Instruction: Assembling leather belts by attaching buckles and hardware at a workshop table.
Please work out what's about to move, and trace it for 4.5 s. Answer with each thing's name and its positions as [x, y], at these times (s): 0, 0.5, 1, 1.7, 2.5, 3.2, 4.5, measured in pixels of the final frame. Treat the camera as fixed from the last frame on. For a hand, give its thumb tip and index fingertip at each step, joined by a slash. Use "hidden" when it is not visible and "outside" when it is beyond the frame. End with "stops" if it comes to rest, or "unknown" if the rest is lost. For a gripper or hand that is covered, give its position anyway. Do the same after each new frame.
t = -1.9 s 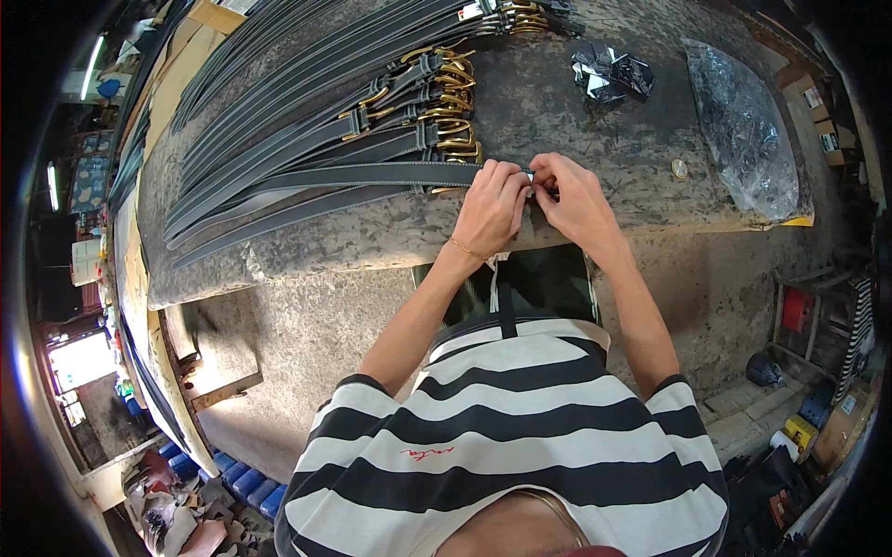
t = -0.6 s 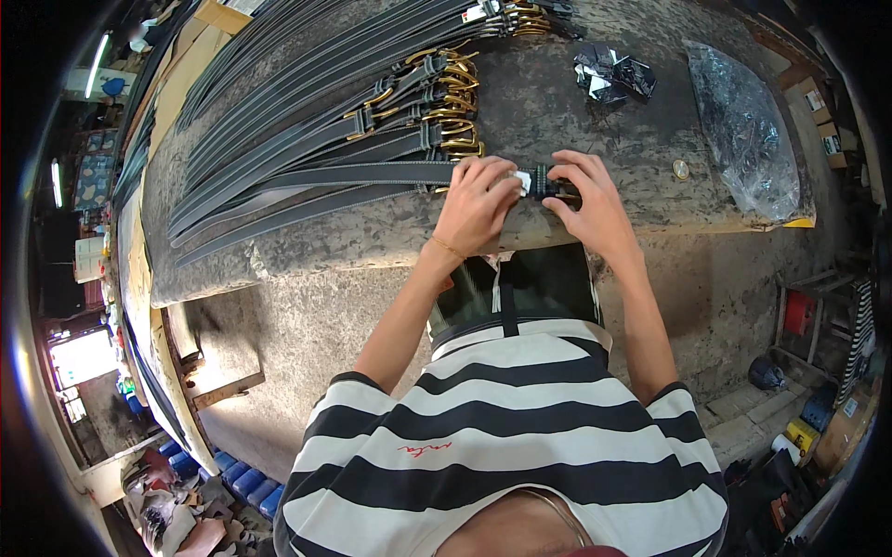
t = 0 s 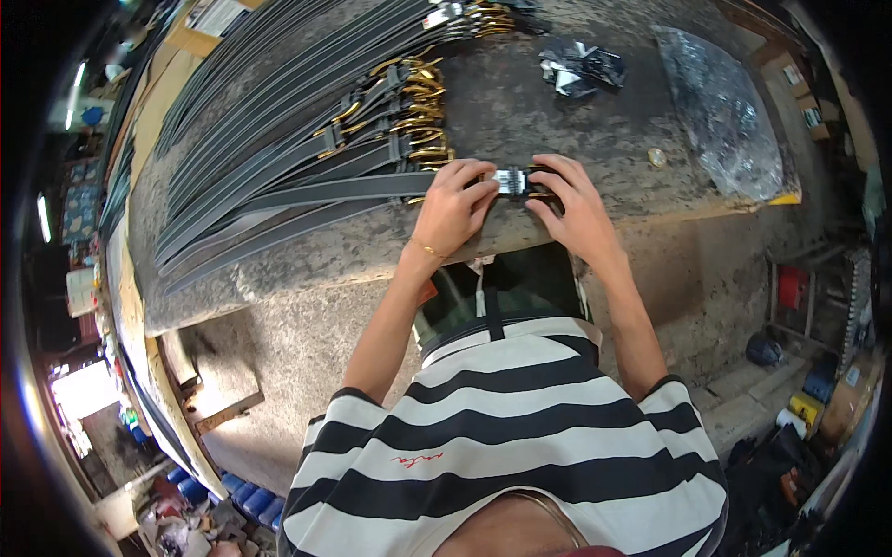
black plastic hanger tab: hidden [744, 172] [762, 181] [614, 211] [606, 196] [571, 181] [586, 175]
white and black label tag: [505, 181] [525, 181] [528, 184] [510, 183] hidden hidden hidden
left hand: [494, 196]/[494, 185] [502, 194]/[504, 183] [505, 198]/[504, 188] [594, 209]/[603, 198] [557, 203]/[551, 179] [539, 183]/[539, 167] [545, 185]/[541, 173]
right hand: [540, 202]/[543, 179] [735, 167]/[742, 163] [756, 187]/[763, 189] [641, 233]/[649, 219] [625, 186]/[631, 186] [578, 174]/[584, 169] [578, 174]/[591, 158]

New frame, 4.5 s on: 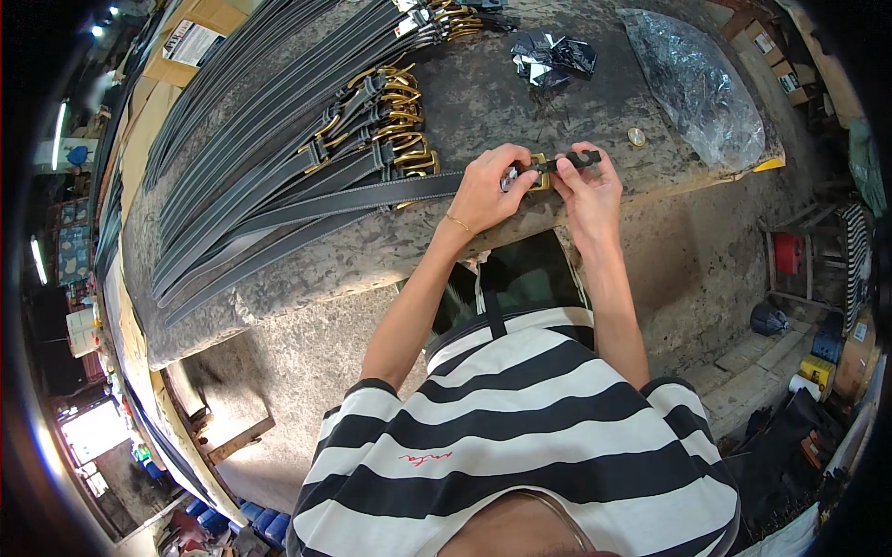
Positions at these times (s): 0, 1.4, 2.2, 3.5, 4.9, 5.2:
dark leather belt with brass buckle: [367, 196] [341, 205] [340, 204] [274, 93] [276, 97] [291, 92]
black plastic hanger tab: [569, 162] [566, 163] [550, 168] outside hidden hidden
white and black label tag: hidden [486, 177] [484, 177] outside outside outside
left hand: [529, 176]/[524, 164] [458, 492]/[463, 440] [448, 197]/[444, 167] [125, 275]/[119, 255] [222, 163]/[219, 157] [256, 110]/[254, 104]
right hand: [560, 161]/[572, 144] [566, 158]/[577, 155] [546, 189]/[545, 163] outside outside outside

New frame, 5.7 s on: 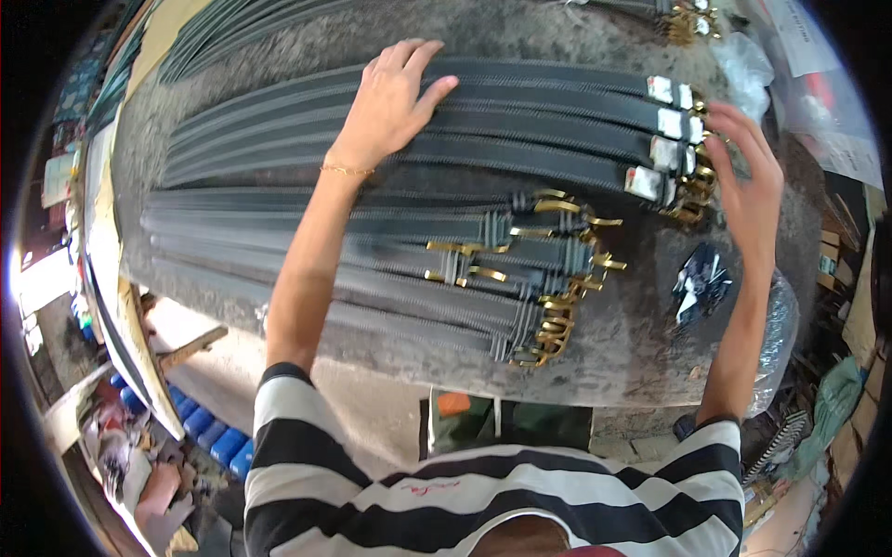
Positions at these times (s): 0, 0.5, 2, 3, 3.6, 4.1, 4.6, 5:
dark leather belt with brass buckle: [404, 251] [405, 242] [444, 301] [433, 353] [432, 355] [430, 358] [432, 366] [438, 407]
white and black label tag: hidden hidden hidden hidden hidden hidden [738, 284] [695, 396]
left hand: [450, 87]/[439, 60] [423, 262]/[406, 242] [322, 239]/[307, 233] [591, 370]/[595, 363] [594, 370]/[594, 359] [593, 369]/[594, 361] [594, 372]/[593, 368] [687, 428]/[708, 399]
right hand: [702, 144]/[702, 122] [584, 260]/[595, 227] [627, 383]/[631, 383] [712, 303]/[722, 291] [722, 281]/[724, 267] [725, 269]/[725, 260] [760, 281]/[762, 270] [725, 386]/[729, 373]

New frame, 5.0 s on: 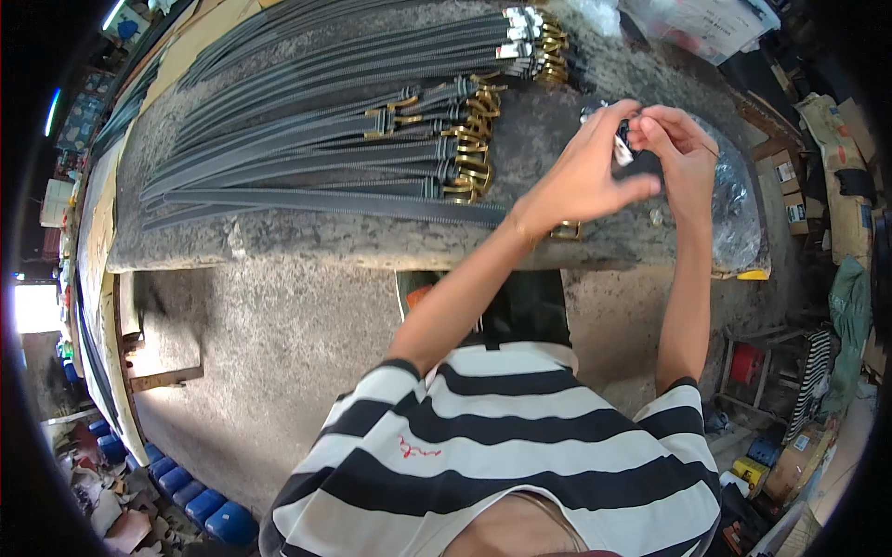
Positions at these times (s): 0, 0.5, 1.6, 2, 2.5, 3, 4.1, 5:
dark leather belt with brass buckle: [365, 203] [366, 201] [410, 202] [414, 202] [412, 203] [413, 201] [406, 200] [349, 199]
white and black label tag: [626, 142] [486, 211] [520, 219] [501, 219] [503, 218] [510, 214] [539, 233] [532, 244]
left hand: [644, 177]/[631, 123] [474, 210]/[466, 202] [525, 231]/[532, 220] [559, 250]/[568, 232] [559, 245]/[565, 233] [566, 235]/[570, 226] [538, 228]/[536, 220] [541, 230]/[540, 222]
right hand: [647, 121]/[643, 113] [513, 216]/[513, 214] [571, 247]/[571, 236] [586, 240]/[578, 227] [580, 259]/[582, 220] [573, 241]/[566, 236] [553, 238]/[556, 231] [547, 235]/[551, 229]

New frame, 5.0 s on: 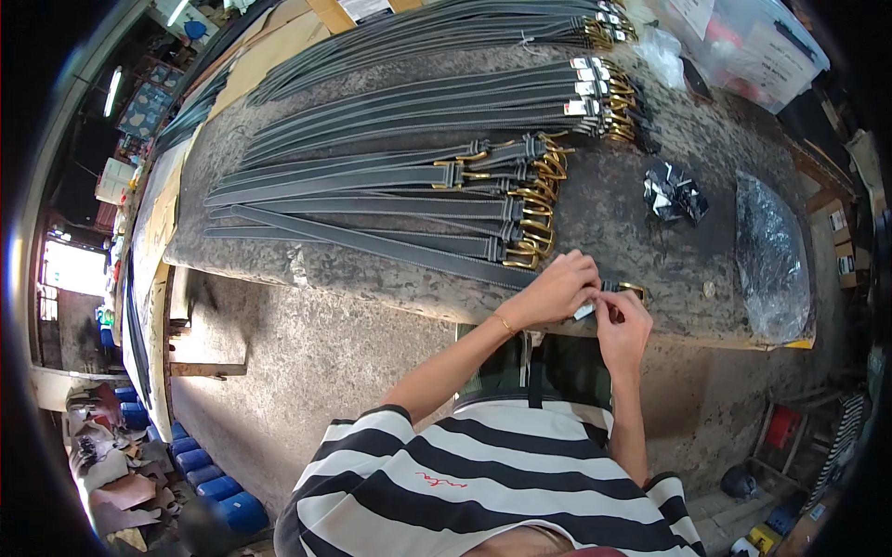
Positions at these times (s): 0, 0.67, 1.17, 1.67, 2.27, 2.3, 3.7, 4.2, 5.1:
dark leather belt with brass buckle: [411, 253] [457, 261] [454, 262] [462, 265] [475, 265] [475, 265] [464, 265] [453, 262] [431, 263]
black plastic hanger tab: hidden hidden [763, 295] [773, 336] [688, 345] [685, 347] [664, 299] stops
white and black label tag: [584, 309] [595, 290] [603, 290] [600, 292] [600, 291] [600, 291] hidden hidden hidden
left hand: [594, 295]/[593, 287] [588, 308]/[592, 293] [581, 300]/[586, 289] [588, 288]/[590, 281] [663, 339]/[665, 333] [661, 340]/[663, 332] [632, 300]/[632, 288] [637, 311]/[633, 293] [639, 311]/[634, 296]
right hand: [599, 301]/[603, 295] [728, 325]/[731, 321] [756, 286]/[764, 281] [785, 347]/[787, 345] [706, 350]/[706, 340] [701, 347]/[700, 338] [643, 295]/[685, 285] [655, 293]/[662, 286] [657, 294]/[664, 286]

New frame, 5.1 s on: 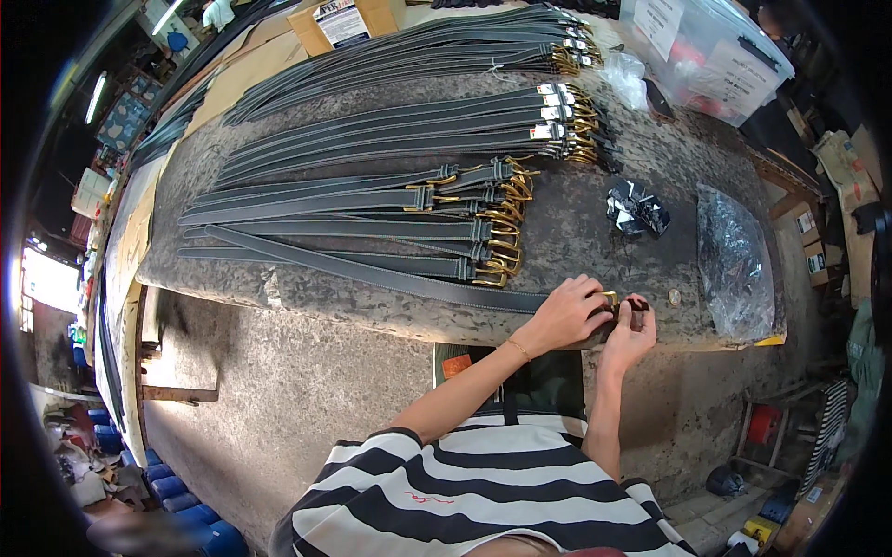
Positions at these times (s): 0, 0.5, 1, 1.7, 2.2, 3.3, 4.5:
dark leather belt with brass buckle: [404, 281] [431, 281] [435, 282] [439, 281] [428, 282] [399, 218] [387, 154]
black plastic hanger tab: [631, 306] [631, 299] [631, 313] [621, 313] [617, 308] [660, 195] [596, 141]
white and black label tag: hidden hidden hidden [569, 301] [562, 297] [569, 177] [490, 126]
left hand: [609, 321]/[602, 307] [604, 313]/[600, 301] [596, 309]/[598, 301] [562, 294]/[568, 282] [553, 308]/[555, 289] [310, 263]/[309, 234] [227, 171]/[230, 154]
right hand: [625, 304]/[632, 296] [615, 300]/[627, 288] [620, 306]/[630, 301] [617, 318]/[626, 299] [609, 320]/[614, 301] [659, 208]/[653, 190] [589, 152]/[597, 136]

